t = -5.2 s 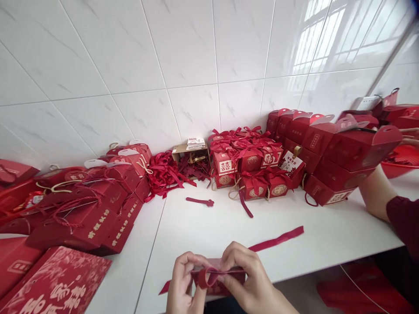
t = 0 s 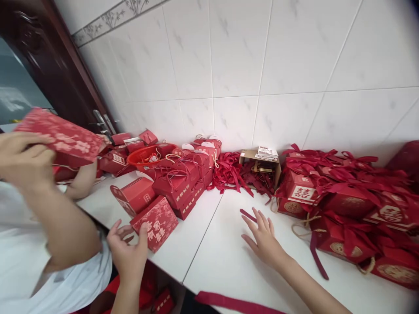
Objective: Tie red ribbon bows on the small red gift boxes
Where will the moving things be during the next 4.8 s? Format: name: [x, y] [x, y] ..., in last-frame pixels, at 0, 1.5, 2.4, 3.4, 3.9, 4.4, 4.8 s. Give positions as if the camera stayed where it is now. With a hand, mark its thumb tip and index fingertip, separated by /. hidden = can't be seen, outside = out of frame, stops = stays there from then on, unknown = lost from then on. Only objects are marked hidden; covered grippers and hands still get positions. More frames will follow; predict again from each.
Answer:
small red floral gift box: [64, 140] [247, 243] [247, 242] [247, 242] [250, 258] [249, 263] [265, 270]
short dark red handle strap: [248, 215] [272, 221] outside outside [262, 299] [251, 298] outside
left hand: [147, 223]/[122, 218] [230, 236]/[225, 224] [281, 295]/[291, 297] [260, 291]/[258, 292] [246, 241]/[245, 244] [247, 250]/[250, 254] [262, 288]/[250, 256]
right hand: [245, 234]/[243, 218] [274, 213]/[270, 221] outside outside [258, 257]/[255, 253] [258, 256]/[255, 255] [266, 270]/[277, 274]

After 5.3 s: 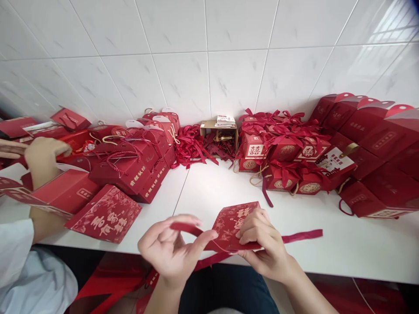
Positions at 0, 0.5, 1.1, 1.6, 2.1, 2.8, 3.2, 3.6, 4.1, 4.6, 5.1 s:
small red floral gift box: [234, 227] [240, 227] [242, 227] [244, 223] [242, 226] [240, 231] [238, 236] [235, 247] [248, 238] stops
short dark red handle strap: [190, 229] [220, 242] [221, 240] [228, 258] [230, 265] [229, 264] [228, 264] [222, 263] [236, 220] [238, 222] [238, 224]
left hand: [211, 229]/[172, 219] [210, 242]/[221, 227] [217, 237]/[222, 233] [228, 260]/[234, 250] [231, 273]/[227, 261] [228, 268]/[219, 230] [228, 268]/[216, 228] [223, 260]/[207, 219] [231, 218]/[237, 214] [237, 227]/[240, 219] [229, 226]/[230, 229]
right hand: [238, 245]/[242, 247] [244, 243]/[249, 243] [240, 246]/[249, 245] [243, 248]/[253, 250] [243, 249]/[253, 252] [240, 248]/[252, 257] [237, 246]/[250, 257] [233, 254]/[250, 263] [249, 224]/[258, 228] [249, 226]/[251, 220] [252, 227]/[253, 227]

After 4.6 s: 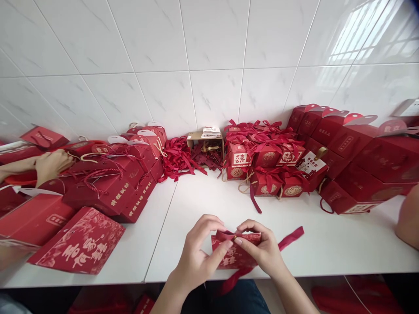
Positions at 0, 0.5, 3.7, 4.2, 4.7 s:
small red floral gift box: [79, 242] [79, 242] hidden [184, 226] [184, 227]
left hand: [223, 241]/[225, 232] [216, 240]/[217, 243] unknown
right hand: [236, 237]/[238, 232] [240, 238]/[240, 238] [255, 206]/[249, 202] [212, 181]/[213, 178] unknown

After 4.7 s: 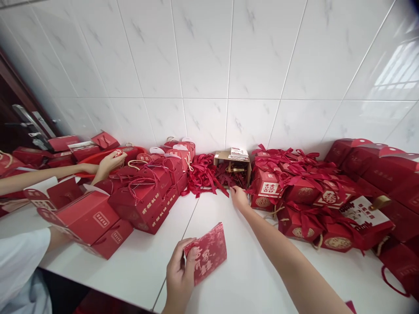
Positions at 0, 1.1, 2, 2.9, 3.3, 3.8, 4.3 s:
small red floral gift box: [207, 253] [212, 253] [212, 253] [212, 252] [226, 265] [233, 278] [246, 278]
short dark red handle strap: hidden [248, 287] outside [241, 310] [225, 255] [226, 272] [230, 277]
left hand: [194, 246]/[196, 241] [237, 289]/[240, 292] outside [207, 251]/[194, 229] [221, 256]/[223, 256] [234, 283]/[228, 265] [225, 280]/[225, 278]

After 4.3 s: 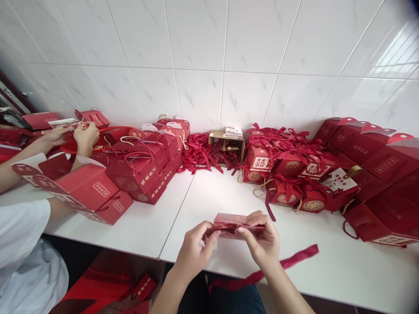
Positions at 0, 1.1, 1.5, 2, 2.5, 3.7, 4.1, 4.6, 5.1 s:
small red floral gift box: [234, 227] [232, 242] [240, 243] [241, 245] [239, 245] [249, 244] [262, 244] [255, 248] [258, 229]
short dark red handle strap: [221, 229] [224, 260] [223, 258] [226, 254] [230, 263] [242, 224] [252, 224] [250, 231] [228, 204]
left hand: [217, 232]/[217, 231] [226, 253]/[233, 253] [230, 252]/[234, 252] [233, 250]/[236, 247] [233, 262]/[237, 257] [241, 230]/[237, 216] [247, 222]/[246, 221] [244, 228]/[245, 227] [235, 213]/[238, 208]
right hand: [240, 225]/[248, 228] [238, 262]/[246, 261] [241, 263]/[250, 261] [243, 262]/[252, 261] [244, 260]/[254, 260] [249, 229]/[254, 231] [265, 230]/[266, 230] [269, 237]/[270, 230] [276, 272]/[291, 233]

